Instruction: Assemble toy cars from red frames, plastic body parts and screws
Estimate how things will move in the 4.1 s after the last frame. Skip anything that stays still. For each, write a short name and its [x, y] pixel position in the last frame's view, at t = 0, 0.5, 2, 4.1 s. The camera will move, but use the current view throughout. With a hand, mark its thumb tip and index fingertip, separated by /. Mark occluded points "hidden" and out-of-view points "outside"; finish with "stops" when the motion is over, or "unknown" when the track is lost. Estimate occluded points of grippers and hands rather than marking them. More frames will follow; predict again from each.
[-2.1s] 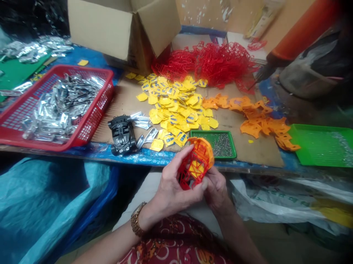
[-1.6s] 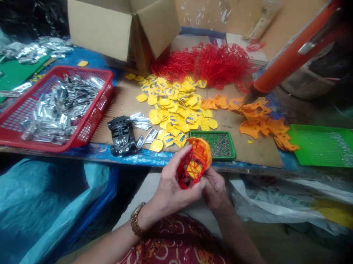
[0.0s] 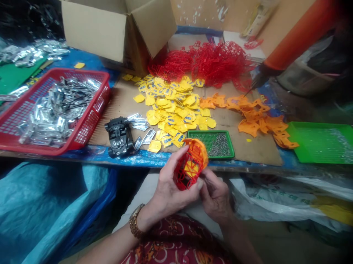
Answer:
red toy car frame with orange hood and yellow roof: [191, 164] [190, 164] [185, 164] [164, 162]
orange electric screwdriver: [295, 41] [295, 41] [295, 41] outside
left hand: [200, 180]/[188, 147] [199, 182]/[188, 148] [193, 174]/[185, 151] [164, 164]/[172, 163]
right hand: [197, 181]/[191, 171] [196, 183]/[192, 173] [189, 180]/[190, 175] [257, 66]/[272, 60]

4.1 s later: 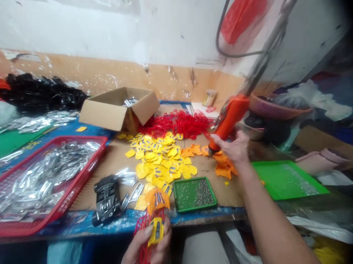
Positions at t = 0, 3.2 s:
orange electric screwdriver: [229, 121] [226, 158]
left hand: [153, 225]/[162, 221] [159, 217]/[167, 217]
right hand: [211, 134]/[220, 129] [199, 168]/[205, 170]

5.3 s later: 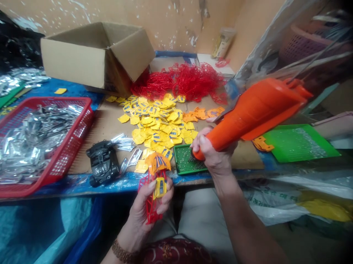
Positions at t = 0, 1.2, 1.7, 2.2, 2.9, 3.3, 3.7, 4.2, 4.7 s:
red toy car frame with orange hood and yellow roof: [156, 185] [156, 185] [156, 185] [156, 186] [158, 186] [161, 188] [163, 188] stops
orange electric screwdriver: hidden [238, 103] [238, 103] [240, 105] [254, 149] hidden hidden hidden hidden
left hand: [158, 182]/[166, 179] [155, 182]/[166, 180] [156, 180]/[167, 180] [156, 181]/[167, 181] [156, 178]/[166, 180] [159, 181]/[170, 178] [162, 181]/[172, 180] [164, 181]/[173, 182] [166, 177]/[174, 183]

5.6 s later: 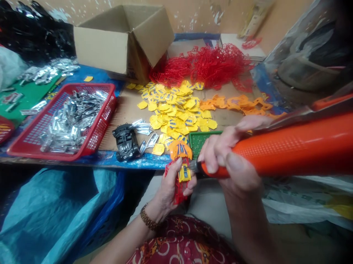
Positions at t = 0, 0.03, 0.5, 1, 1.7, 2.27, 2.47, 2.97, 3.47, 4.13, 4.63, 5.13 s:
red toy car frame with orange hood and yellow roof: [180, 170] [181, 170] [179, 170] [177, 170] [199, 170] [207, 205] [211, 203] [200, 213] [203, 208] [212, 189] hidden hidden
black toy car chassis: [126, 142] [126, 142] [126, 142] [126, 142] [126, 142] [126, 142] [126, 142] [134, 134] [107, 144] [175, 175] [195, 180] [208, 179]
left hand: [185, 158]/[190, 169] [185, 158]/[190, 169] [179, 161]/[190, 175] [185, 174]/[191, 158] [208, 199]/[197, 155] [191, 238]/[183, 190] [131, 160]/[123, 145] [136, 132]/[134, 130] [123, 148]/[119, 136] [169, 167]/[184, 160] [203, 176]/[196, 154] [212, 185]/[207, 157]
right hand: [216, 151]/[239, 134] [216, 152]/[239, 134] [245, 132]/[258, 155] [254, 117]/[260, 110] [196, 187]/[194, 156] [212, 208]/[203, 182] [214, 212]/[201, 186] [201, 220]/[193, 193] [207, 216]/[195, 189] [220, 198]/[202, 167] unknown

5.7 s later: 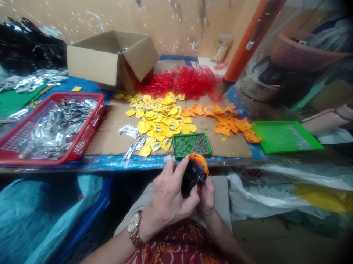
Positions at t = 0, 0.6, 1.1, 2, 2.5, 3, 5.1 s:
red toy car frame with orange hood and yellow roof: [200, 175] [200, 175] [200, 175] [201, 176] [200, 177] [200, 178] [176, 191]
black toy car chassis: [192, 177] [192, 178] [192, 177] [194, 179] [192, 179] [192, 179] [171, 205]
left hand: [193, 187]/[190, 158] [193, 187]/[190, 159] [193, 186]/[189, 158] [195, 188]/[193, 161] [195, 188]/[196, 164] [198, 193]/[200, 166] [166, 180]/[178, 181]
right hand: [207, 172]/[185, 164] [207, 174]/[186, 168] [205, 175]/[185, 165] [206, 179]/[185, 169] [204, 181]/[186, 167] [204, 183]/[188, 172] [181, 209]/[187, 175]

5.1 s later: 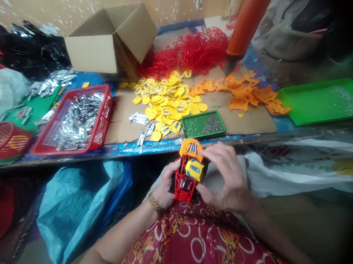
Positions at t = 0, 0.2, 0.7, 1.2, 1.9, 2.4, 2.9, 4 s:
red toy car frame with orange hood and yellow roof: [189, 170] [186, 165] [187, 164] [190, 175] [196, 192] [194, 188] [190, 184] [191, 183]
black toy car chassis: [184, 182] [183, 177] [184, 177] [186, 187] [192, 203] [190, 199] [187, 195] [188, 193]
left hand: [177, 161]/[190, 162] [178, 159]/[186, 159] [181, 165]/[190, 160] [182, 175]/[200, 177] [194, 203]/[202, 178] [197, 194]/[200, 173] [191, 188]/[191, 170] [195, 186]/[191, 169]
right hand: [194, 185]/[197, 154] [195, 175]/[198, 161] [195, 174]/[197, 163] [203, 156]/[202, 136] [195, 166]/[188, 167] [203, 173]/[196, 156] [194, 193]/[193, 181] [193, 194]/[197, 184]

